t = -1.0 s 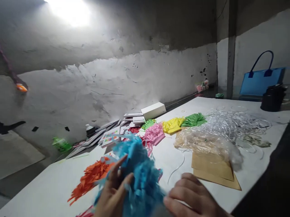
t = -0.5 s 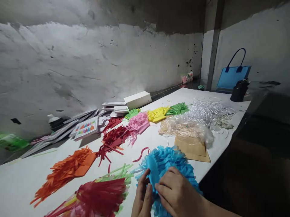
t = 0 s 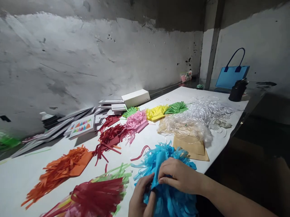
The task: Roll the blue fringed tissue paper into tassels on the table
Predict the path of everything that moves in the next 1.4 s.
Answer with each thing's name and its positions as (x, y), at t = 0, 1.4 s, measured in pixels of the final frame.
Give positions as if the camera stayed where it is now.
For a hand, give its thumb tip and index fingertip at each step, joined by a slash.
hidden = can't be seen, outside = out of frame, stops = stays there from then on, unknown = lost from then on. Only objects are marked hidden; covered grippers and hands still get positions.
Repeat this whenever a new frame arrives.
left hand: (154, 187)/(154, 176) (147, 188)/(149, 177)
right hand: (157, 181)/(158, 184) (158, 178)/(154, 179)

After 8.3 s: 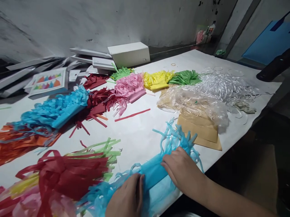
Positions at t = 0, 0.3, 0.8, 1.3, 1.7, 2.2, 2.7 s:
left hand: (140, 177)/(140, 182) (139, 170)/(139, 179) (146, 184)/(150, 176) (145, 188)/(149, 185) (144, 171)/(142, 179) (149, 188)/(153, 183) (144, 184)/(144, 183)
right hand: (162, 161)/(166, 169) (163, 155)/(159, 156) (161, 175)/(162, 178) (167, 176)/(166, 175) (166, 166)/(161, 168) (160, 181)/(158, 185) (168, 168)/(169, 174)

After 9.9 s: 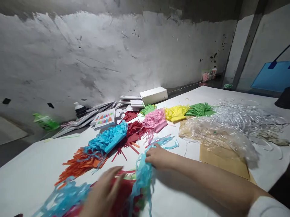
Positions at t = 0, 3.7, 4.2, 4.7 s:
blue fringed tissue sheet: (145, 168) (186, 209) (188, 205) (188, 212)
left hand: (129, 173)/(129, 170) (170, 212)/(177, 201) unknown
right hand: (152, 164)/(148, 165) (198, 198)/(190, 193) outside (194, 199)/(200, 208)

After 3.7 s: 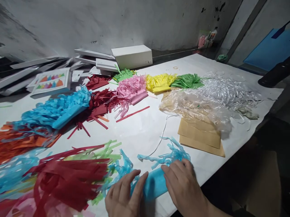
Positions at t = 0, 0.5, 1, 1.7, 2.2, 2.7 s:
blue fringed tissue sheet: (154, 183) (156, 180) (155, 183) (154, 190) (159, 193) (161, 188)
right hand: (168, 173)/(161, 167) (167, 192)/(159, 191) (164, 172)/(168, 180) (162, 189)/(160, 193) (171, 193)/(168, 192) (174, 179)/(170, 185)

